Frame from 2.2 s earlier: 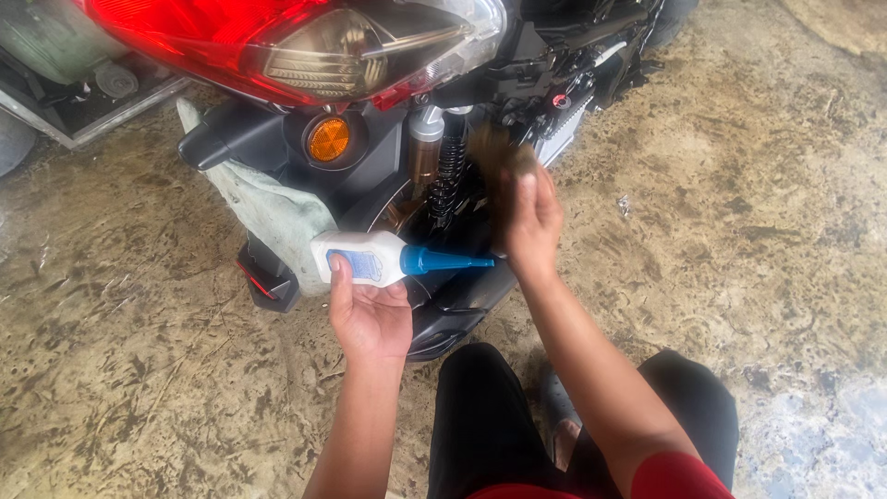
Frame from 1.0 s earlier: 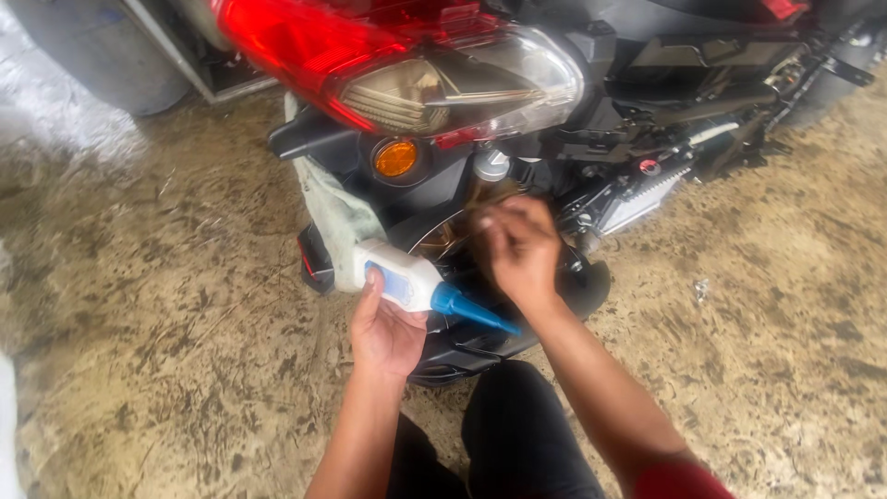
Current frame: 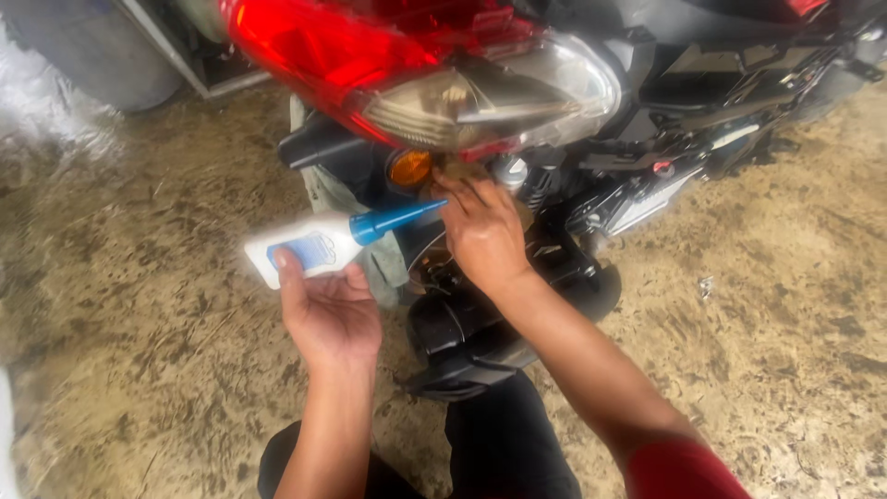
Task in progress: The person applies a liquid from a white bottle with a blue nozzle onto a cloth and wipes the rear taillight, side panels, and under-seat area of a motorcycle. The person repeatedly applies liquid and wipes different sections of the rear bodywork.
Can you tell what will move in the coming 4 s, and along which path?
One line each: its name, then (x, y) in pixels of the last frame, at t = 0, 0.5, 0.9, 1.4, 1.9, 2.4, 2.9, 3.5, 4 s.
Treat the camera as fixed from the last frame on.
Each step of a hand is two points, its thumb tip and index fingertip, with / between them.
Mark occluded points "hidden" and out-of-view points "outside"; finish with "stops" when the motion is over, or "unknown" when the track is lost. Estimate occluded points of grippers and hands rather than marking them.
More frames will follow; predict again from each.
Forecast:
white bottle with blue nozzle: (327, 241) (322, 213) (323, 206) (337, 205) (334, 201) (328, 205) (332, 208) (328, 212) (324, 214)
brown wiping cloth: (462, 175) (446, 214) (450, 203) (460, 214) (439, 200) (492, 201) (456, 216) (442, 191) (475, 197)
left hand: (276, 250)/(300, 231) (275, 215)/(298, 202) (278, 206)/(314, 194) (293, 198)/(331, 191) (294, 193)/(330, 189) (287, 197)/(324, 186) (293, 202)/(326, 189) (287, 206)/(320, 191) (289, 209)/(315, 194)
right hand: (448, 207)/(439, 193) (469, 191)/(472, 183) (479, 179)/(482, 184) (477, 182)/(482, 178) (443, 227)/(440, 212) (518, 183)/(519, 181) (418, 230)/(405, 216) (417, 217)/(417, 176) (433, 200)/(422, 170)

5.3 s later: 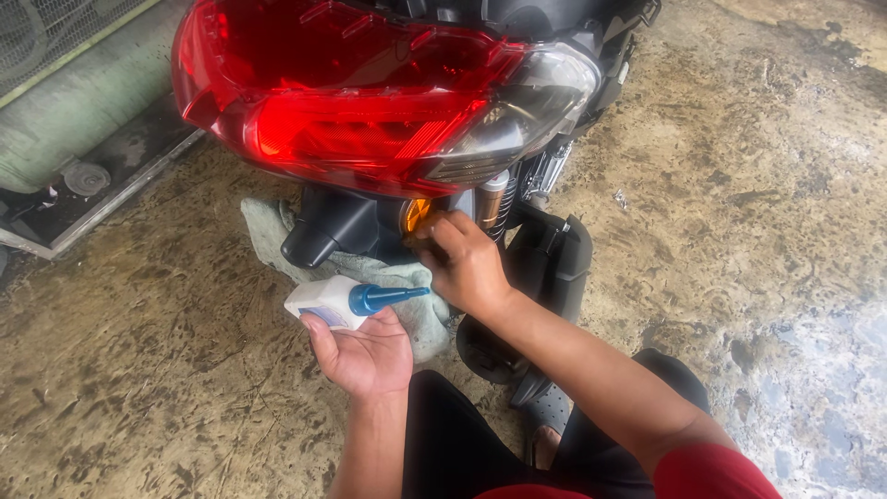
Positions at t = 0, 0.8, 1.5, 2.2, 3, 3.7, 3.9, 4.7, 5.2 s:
brown wiping cloth: (427, 236) (457, 224) (406, 231) (353, 238) (428, 233) (464, 234) (460, 233) (498, 186) (485, 196)
right hand: (425, 250)/(426, 233) (456, 237)/(451, 224) (378, 248)/(365, 203) (389, 274)/(359, 240) (435, 290)/(401, 268) (472, 248)/(439, 236) (484, 247)/(449, 232) (472, 224)/(467, 210) (438, 215)/(428, 204)

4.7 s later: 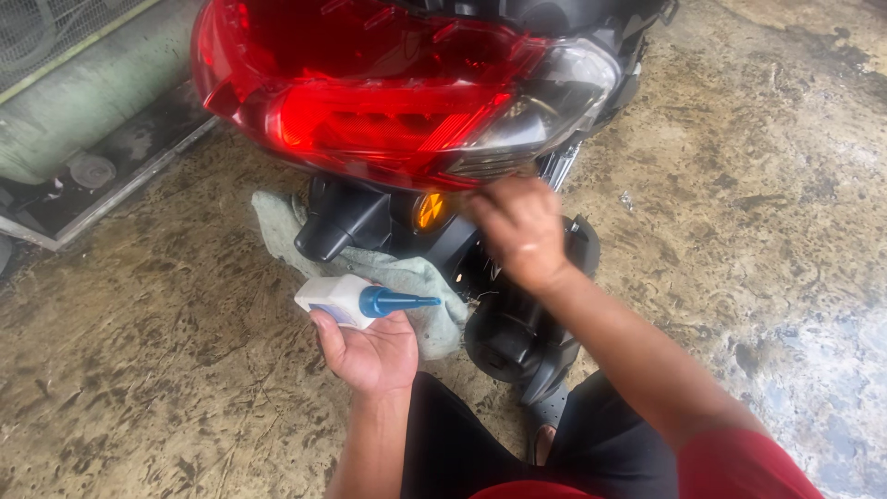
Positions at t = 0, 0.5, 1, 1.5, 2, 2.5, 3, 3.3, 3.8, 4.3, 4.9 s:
brown wiping cloth: (510, 180) (498, 189) (489, 198) (498, 198) (502, 187) (487, 190) (443, 202) (442, 199) (393, 200) (393, 220) (466, 208)
left hand: (312, 315)/(328, 281) (309, 311)/(326, 279) (315, 312)/(332, 279) (314, 314)/(333, 282) (317, 312)/(332, 279) (315, 311)/(334, 277) (316, 309)/(333, 278) (317, 311)/(336, 278) (315, 317)/(341, 284) stops
right hand: (484, 217)/(479, 203) (450, 207)/(442, 196) (437, 234)/(432, 187) (445, 225)/(433, 197) (456, 221)/(448, 185) (443, 223)/(438, 188) (447, 209)/(450, 185) (433, 214)/(440, 184) (414, 217)/(399, 186) (425, 230)/(397, 216) (498, 221)/(499, 188)

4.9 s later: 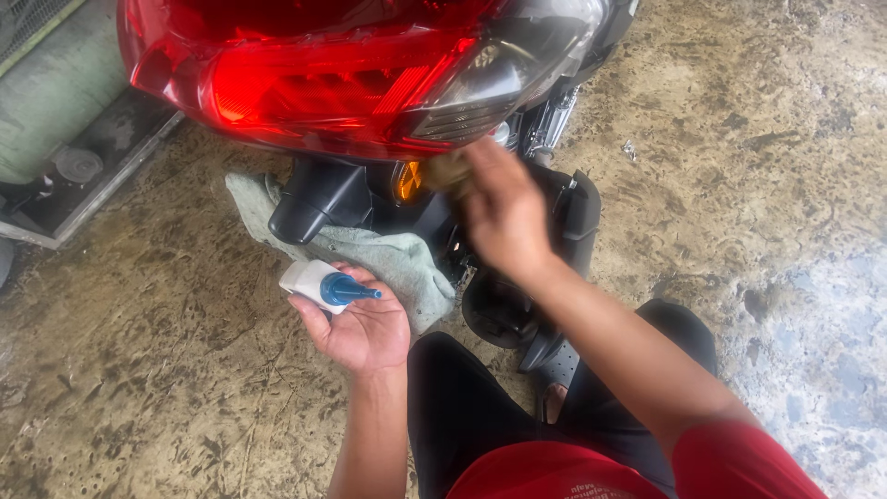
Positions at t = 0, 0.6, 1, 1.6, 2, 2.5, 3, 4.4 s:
brown wiping cloth: (448, 171) (404, 176) (468, 173) (385, 177) (381, 175) (431, 162) (448, 169) (446, 172)
left hand: (292, 302)/(321, 269) (296, 294)/(320, 263) (293, 292)/(312, 262) (292, 294)/(312, 263) (287, 290)/(308, 259) (284, 290)/(300, 255) (280, 291)/(296, 250) (286, 290)/(307, 259)
right hand: (484, 183)/(482, 146) (433, 189)/(428, 148) (491, 190)/(499, 150) (413, 175)/(412, 153) (393, 216)/(387, 176) (428, 194)/(395, 161) (434, 207)/(410, 156) (432, 201)/(405, 151)

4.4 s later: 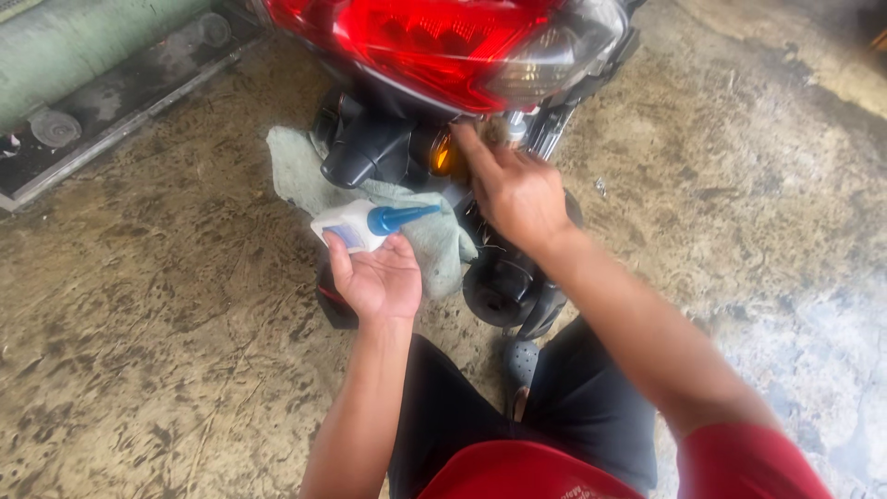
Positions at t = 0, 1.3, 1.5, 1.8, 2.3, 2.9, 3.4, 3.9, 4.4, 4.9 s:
white bottle with blue nozzle: (362, 225) (343, 221) (342, 228) (339, 234) (348, 238) (341, 230) (233, 214) (237, 208) (267, 182) (290, 169)
brown wiping cloth: (489, 133) (475, 147) (454, 201) (453, 194) (524, 131) (478, 146) (333, 121) (351, 135) (437, 163) (380, 172)
left hand: (325, 233)/(346, 208) (310, 234)/(328, 207) (310, 240)/(331, 212) (308, 248)/(325, 221) (318, 254)/(332, 228) (304, 245)/(320, 221) (191, 234)/(215, 203) (193, 214)/(225, 191) (217, 182)/(259, 163) (243, 169)/(293, 149)
right hand: (472, 160)/(459, 110) (484, 177)/(485, 171) (465, 200)/(462, 193) (456, 209)/(448, 202) (518, 139)/(534, 141) (486, 136)/(492, 125) (308, 193)/(298, 167) (300, 197)/(292, 133) (450, 200)/(441, 163) (378, 192)/(372, 177)

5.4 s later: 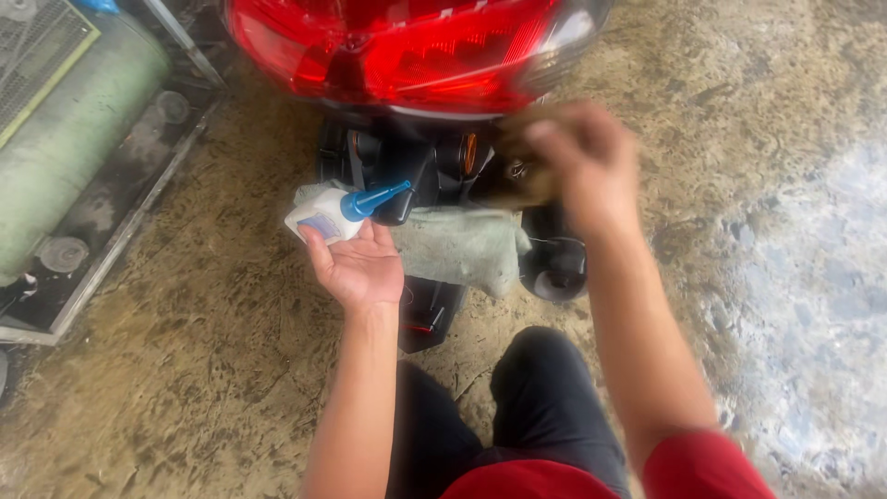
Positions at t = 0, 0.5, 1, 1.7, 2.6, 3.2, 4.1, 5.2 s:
white bottle with blue nozzle: (337, 213) (340, 218) (348, 225) (303, 202) (307, 198) (300, 181) (310, 177) (277, 177)
brown wiping cloth: (521, 161) (522, 162) (454, 150) (389, 150) (354, 139) (451, 123) (600, 70) (364, 129)
left hand: (300, 229)/(320, 194) (307, 233)/(327, 201) (313, 238)/(332, 208) (270, 202)/(301, 186) (279, 192)/(307, 183) (266, 177)/(305, 167) (272, 175)/(307, 157) (258, 171)/(280, 162)
right hand: (536, 131)/(537, 125) (514, 152)/(509, 149) (451, 163)/(453, 152) (337, 176)/(346, 170) (342, 158)/(350, 166) (462, 102)/(486, 81) (631, 32)/(650, 9) (323, 128)/(290, 84)

